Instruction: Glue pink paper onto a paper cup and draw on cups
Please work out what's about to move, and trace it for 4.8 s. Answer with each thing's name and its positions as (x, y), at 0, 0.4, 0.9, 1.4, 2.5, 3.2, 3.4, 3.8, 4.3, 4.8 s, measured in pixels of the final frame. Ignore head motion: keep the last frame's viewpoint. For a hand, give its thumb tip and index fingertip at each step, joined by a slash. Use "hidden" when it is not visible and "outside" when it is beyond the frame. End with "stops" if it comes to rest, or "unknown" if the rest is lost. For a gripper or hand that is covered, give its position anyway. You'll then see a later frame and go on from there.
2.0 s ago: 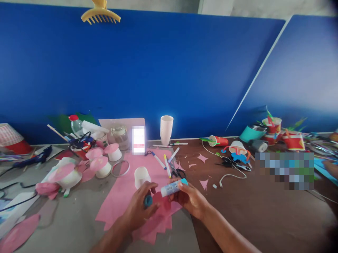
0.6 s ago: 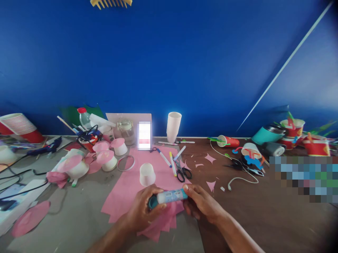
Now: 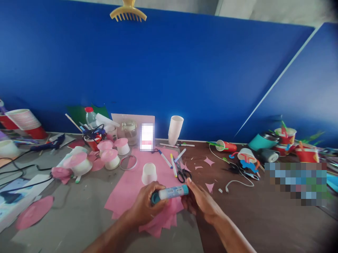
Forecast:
blue and white glue stick: (174, 192) (175, 196) (182, 187) (175, 204) (181, 201) (174, 209) (173, 210) (172, 208) (170, 207) (169, 204)
left hand: (164, 198)/(164, 194) (165, 201)/(165, 196) (170, 203)/(167, 186) (161, 188)/(165, 186) (160, 194)/(159, 201) (162, 194)/(161, 202) stops
right hand: (185, 177)/(183, 198) (187, 180)/(185, 205) (187, 185)/(183, 186) (173, 209)/(171, 202) (179, 203)/(178, 200) (170, 213)/(171, 211) (170, 215)/(169, 213) (167, 212)/(169, 212) (167, 213)/(163, 207) (166, 211)/(162, 202)

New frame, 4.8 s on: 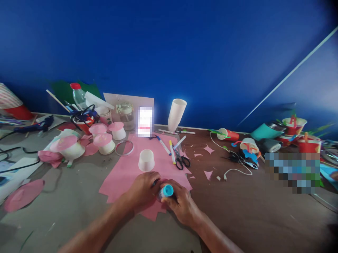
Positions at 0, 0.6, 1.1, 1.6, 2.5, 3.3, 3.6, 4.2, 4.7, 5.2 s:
blue and white glue stick: (166, 191) (164, 190) (163, 192) (164, 188) (168, 194) (166, 188) (166, 184) (170, 179) (174, 183) (177, 184)
blue glue stick cap: (156, 183) (152, 181) (151, 177) (150, 176) (156, 186) (154, 182) (152, 179) (151, 180) (152, 182) (152, 183)
left hand: (161, 180)/(157, 188) (158, 180)/(156, 187) (159, 176)/(158, 182) (159, 173)/(158, 178) (158, 186)/(158, 192) (157, 180)/(162, 180) (156, 176)/(161, 171) (157, 176)/(160, 176) (158, 178)/(160, 176) (158, 181)/(162, 183)
right hand: (163, 199)/(158, 188) (160, 195)/(157, 188) (160, 198)/(157, 186) (159, 191)/(157, 184) (163, 202)/(162, 196) (162, 194)/(160, 183) (163, 188)/(162, 180) (167, 181)/(167, 176) (171, 186)/(170, 179) (174, 187)/(172, 181)

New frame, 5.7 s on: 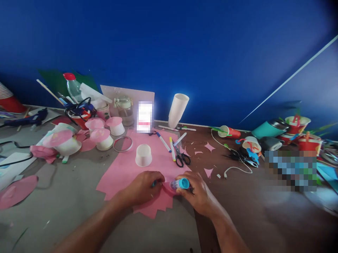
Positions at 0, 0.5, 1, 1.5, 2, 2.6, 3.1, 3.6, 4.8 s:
blue and white glue stick: (180, 184) (183, 176) (178, 177) (181, 177) (182, 180) (173, 182) (168, 180) (166, 184) (177, 168)
blue glue stick cap: (154, 184) (155, 183) (155, 181) hidden hidden (152, 179) (151, 174) (150, 175) (147, 170)
pink paper circle: (170, 186) (171, 185) (169, 179) (172, 180) (173, 180) (166, 182) (164, 181) (163, 178) (166, 171)
left hand: (157, 183)/(163, 184) (158, 179)/(163, 182) (157, 177)/(166, 169) (161, 181)/(168, 173) (163, 183)/(169, 177) (155, 177)/(162, 165) (155, 171)/(159, 165) (155, 172)/(157, 177) (156, 166)/(155, 164)
right hand: (177, 185)/(176, 184) (181, 177)/(177, 174) (177, 177)/(175, 172) (178, 178)/(177, 174) (178, 181)/(178, 181) (171, 185)/(172, 188) (165, 181)/(164, 178) (162, 184)/(162, 180) (176, 169)/(174, 165)

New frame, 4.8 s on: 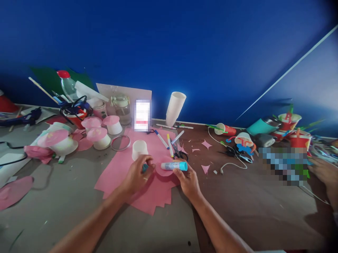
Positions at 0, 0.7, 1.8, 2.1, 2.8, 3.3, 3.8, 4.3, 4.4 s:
blue and white glue stick: (174, 166) (174, 166) (184, 165) (178, 169) (176, 167) (176, 168) (178, 169) (171, 173) (170, 173)
blue glue stick cap: (145, 168) (148, 172) (144, 168) (146, 170) (150, 176) stops
left hand: (154, 164)/(153, 162) (165, 173)/(164, 169) (153, 169)/(149, 173) (155, 171)/(149, 175) (160, 178)/(164, 164) (154, 175)/(159, 175) (155, 174)/(158, 177) (154, 176)/(157, 181) (154, 176)/(157, 181)
right hand: (173, 167)/(171, 163) (178, 167)/(171, 164) (190, 163)/(182, 162) (182, 169)/(175, 166) (177, 165)/(175, 167) (173, 169)/(172, 167) (177, 171)/(176, 166) (168, 175)/(166, 168) (167, 175)/(164, 168)

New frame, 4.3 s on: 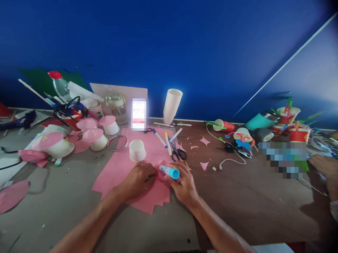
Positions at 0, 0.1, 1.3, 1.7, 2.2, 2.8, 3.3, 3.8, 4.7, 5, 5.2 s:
blue and white glue stick: (170, 171) (168, 172) (182, 163) (173, 172) (172, 173) (169, 174) (167, 172) (170, 171) (173, 171) (173, 169) (172, 168)
blue glue stick cap: (149, 178) (149, 178) (148, 176) (147, 175) (145, 169) (148, 174) stops
left hand: (153, 175)/(156, 180) (152, 175)/(156, 179) (152, 171)/(157, 175) (150, 170)/(157, 172) (154, 167)/(155, 166) (155, 172)/(153, 176) (154, 170)/(153, 175) (154, 169)/(152, 175) (156, 170)/(154, 175) stops
right hand: (166, 174)/(164, 167) (165, 174)/(162, 167) (186, 160)/(181, 161) (171, 170)/(172, 174) (168, 174)/(168, 176) (165, 175)/(164, 172) (162, 174)/(162, 172) (165, 172)/(166, 175) (168, 170)/(168, 170) (168, 168)/(168, 167) (170, 168)/(167, 164)

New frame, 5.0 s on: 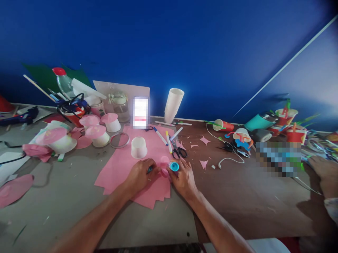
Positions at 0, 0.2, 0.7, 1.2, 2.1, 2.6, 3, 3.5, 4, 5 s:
blue and white glue stick: (173, 167) (173, 166) (171, 163) (171, 163) (166, 156) (158, 156) (155, 162) (163, 157) (164, 165) (162, 174)
blue glue stick cap: (150, 169) (149, 169) (151, 170) (151, 170) (148, 168) (145, 165) (141, 165) (140, 162) (140, 162) (146, 167)
pink paper circle: (164, 165) (164, 163) (163, 164) (164, 163) (160, 162) (152, 162) (150, 164) (155, 161) (156, 167) (155, 169)
left hand: (158, 166)/(154, 172) (158, 166)/(155, 172) (160, 169)/(161, 156) (160, 168)/(161, 157) (151, 165)/(154, 164) (147, 164)/(150, 159) (142, 165)/(147, 162) (148, 161)/(150, 160) (152, 161)/(151, 164) (146, 166)/(148, 169)
right hand: (169, 165)/(168, 164) (170, 165)/(168, 162) (168, 164)/(166, 158) (166, 165)/(164, 157) (162, 158)/(163, 156) (155, 158)/(156, 161) (151, 164)/(151, 164) (163, 160)/(159, 158) (164, 170)/(156, 168) (162, 178)/(157, 177)

